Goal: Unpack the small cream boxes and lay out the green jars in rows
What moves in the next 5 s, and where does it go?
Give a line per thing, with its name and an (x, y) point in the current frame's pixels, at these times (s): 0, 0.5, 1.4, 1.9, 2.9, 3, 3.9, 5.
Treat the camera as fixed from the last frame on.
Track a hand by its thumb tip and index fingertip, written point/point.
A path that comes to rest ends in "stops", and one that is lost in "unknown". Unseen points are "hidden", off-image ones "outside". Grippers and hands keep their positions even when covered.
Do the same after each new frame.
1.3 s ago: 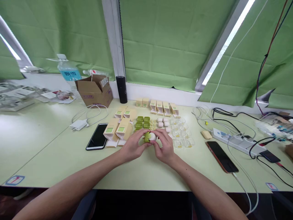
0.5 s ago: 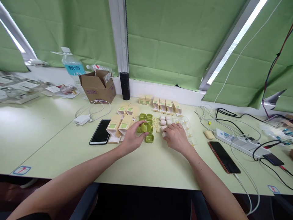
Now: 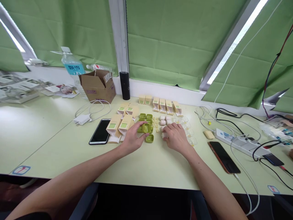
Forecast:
green square jar lid: (146, 128) (148, 129) (154, 135) (154, 136) (150, 137) (150, 137) (141, 131) (140, 138)
small yellow ring pull: hidden (148, 128) (153, 132) (152, 134) (152, 134) (153, 135) (156, 130) hidden
left hand: (148, 133)/(147, 124) (149, 134)/(149, 123) (153, 135)/(150, 135) (154, 136)/(150, 137) (153, 142)/(155, 132) (154, 143)/(155, 133) (140, 136)/(143, 130) (137, 142)/(139, 140)
right hand: (166, 137)/(164, 132) (160, 133)/(160, 128) (155, 140)/(155, 128) (153, 142)/(153, 130) (156, 138)/(152, 137) (156, 137)/(152, 137) (159, 130)/(158, 134) (154, 141)/(154, 142)

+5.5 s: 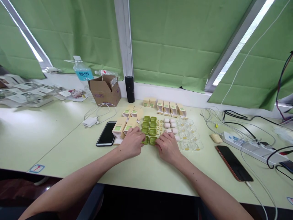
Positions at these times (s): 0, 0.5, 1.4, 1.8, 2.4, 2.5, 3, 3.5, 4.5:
small cream carton with green label: (153, 103) (153, 103) (153, 103) (153, 102) (154, 100) (155, 98) (160, 138) (158, 139) (165, 132)
left hand: (142, 144)/(143, 144) (140, 143)/(143, 144) (147, 103)/(148, 94) (151, 105)/(153, 95) (152, 102)/(155, 95) (152, 100)/(156, 94) (151, 137)/(157, 134) (145, 139)/(145, 140) (152, 142)/(154, 127)
right hand: (158, 143)/(158, 146) (147, 165)/(151, 167) (147, 165)/(151, 166) (147, 167)/(150, 166) (147, 167)/(151, 167) (147, 164)/(152, 164) (164, 140)/(168, 123) (158, 145)/(161, 131) (167, 132)/(171, 124)

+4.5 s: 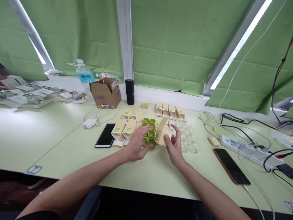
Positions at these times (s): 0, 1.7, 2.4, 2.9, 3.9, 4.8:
small cream carton with green label: (164, 134) (158, 137) (153, 133) (145, 124) (161, 126) (161, 126)
green square jar lid: hidden (158, 138) (166, 133) (162, 142) (156, 157) (156, 157)
clear square jar cup: hidden hidden (162, 133) (158, 144) (154, 162) (154, 162)
small yellow ring pull: hidden hidden (171, 133) (164, 139) (156, 154) (156, 154)
left hand: (151, 144)/(153, 129) (153, 148)/(157, 143) (147, 142)/(157, 134) (146, 129)/(140, 119) (154, 124)/(162, 128) (155, 135)/(152, 122)
right hand: (166, 135)/(170, 126) (165, 138)/(161, 139) (170, 133)/(170, 134) (164, 139)/(165, 141) (163, 131)/(159, 126) (159, 131)/(165, 123)

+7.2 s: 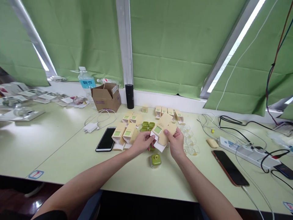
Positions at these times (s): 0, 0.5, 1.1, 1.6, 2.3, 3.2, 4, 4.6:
small cream carton with green label: (164, 130) (157, 110) (165, 109) stops
green square jar lid: (156, 160) (156, 160) (156, 160) (156, 160) (156, 159) (151, 155) (148, 142) (150, 143)
clear square jar cup: (154, 165) (154, 165) (154, 165) (154, 165) hidden hidden (153, 154) (197, 162)
small yellow ring pull: (156, 157) (156, 157) (156, 157) (156, 157) (157, 157) hidden (144, 137) (146, 139)
left hand: (159, 136)/(155, 141) (154, 113)/(154, 118) (165, 111)/(164, 112) (154, 121)/(153, 127) (145, 152)/(152, 146) (152, 153)/(152, 151) (147, 138)/(143, 141) (149, 139)/(144, 141)
right hand: (165, 130)/(169, 126) (169, 130)/(170, 128) (165, 133)/(165, 133) (165, 131)/(165, 133) (153, 170)/(152, 157) (148, 165)/(152, 150) (152, 160)/(155, 144) (197, 165)/(195, 155)

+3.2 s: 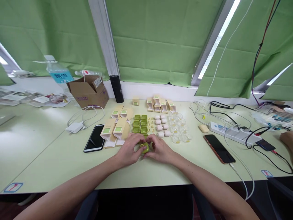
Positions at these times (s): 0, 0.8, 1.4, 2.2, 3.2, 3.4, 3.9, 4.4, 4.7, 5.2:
green square jar lid: (145, 148) (140, 136) (142, 137) (136, 134) (139, 137) (140, 137) (140, 139) (139, 139) (139, 140) hidden
clear square jar cup: hidden (147, 147) (190, 148) (187, 149) stops
left hand: (145, 146)/(146, 144) (139, 132)/(135, 135) (140, 133)/(136, 135) (137, 130)/(133, 134) (144, 139)/(145, 130) (143, 139)/(145, 131) (142, 139)/(145, 133) (141, 140)/(144, 133) (140, 141)/(144, 134) (138, 138)/(143, 135)
right hand: (142, 158)/(146, 143) (146, 153)/(148, 137) (190, 151)/(188, 142) (146, 141)/(136, 138) (146, 140)/(141, 133) (145, 142)/(141, 133) (144, 143)/(141, 135) (145, 143)/(141, 134) (145, 143)/(141, 133) (144, 141)/(139, 133)

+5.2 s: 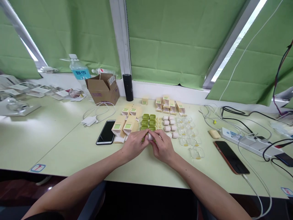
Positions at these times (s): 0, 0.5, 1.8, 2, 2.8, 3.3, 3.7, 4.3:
green square jar lid: hidden hidden (150, 135) (144, 130) (148, 131) (148, 132) (150, 132) (155, 133)
pale pink rounded case: (150, 137) (150, 136) (155, 134) (172, 123) (176, 141) stops
left hand: (147, 136)/(151, 134) (145, 135)/(150, 135) (151, 138)/(152, 129) (148, 134)/(147, 126) (148, 136)/(149, 126) (149, 137)/(149, 127) (149, 137)/(149, 125) (150, 138)/(149, 128)
right hand: (152, 140)/(148, 131) (152, 140)/(148, 130) (156, 137)/(155, 130) (169, 126)/(171, 120) (179, 143)/(176, 141) (182, 142)/(177, 136) (160, 132)/(156, 126) (156, 139)/(155, 127)

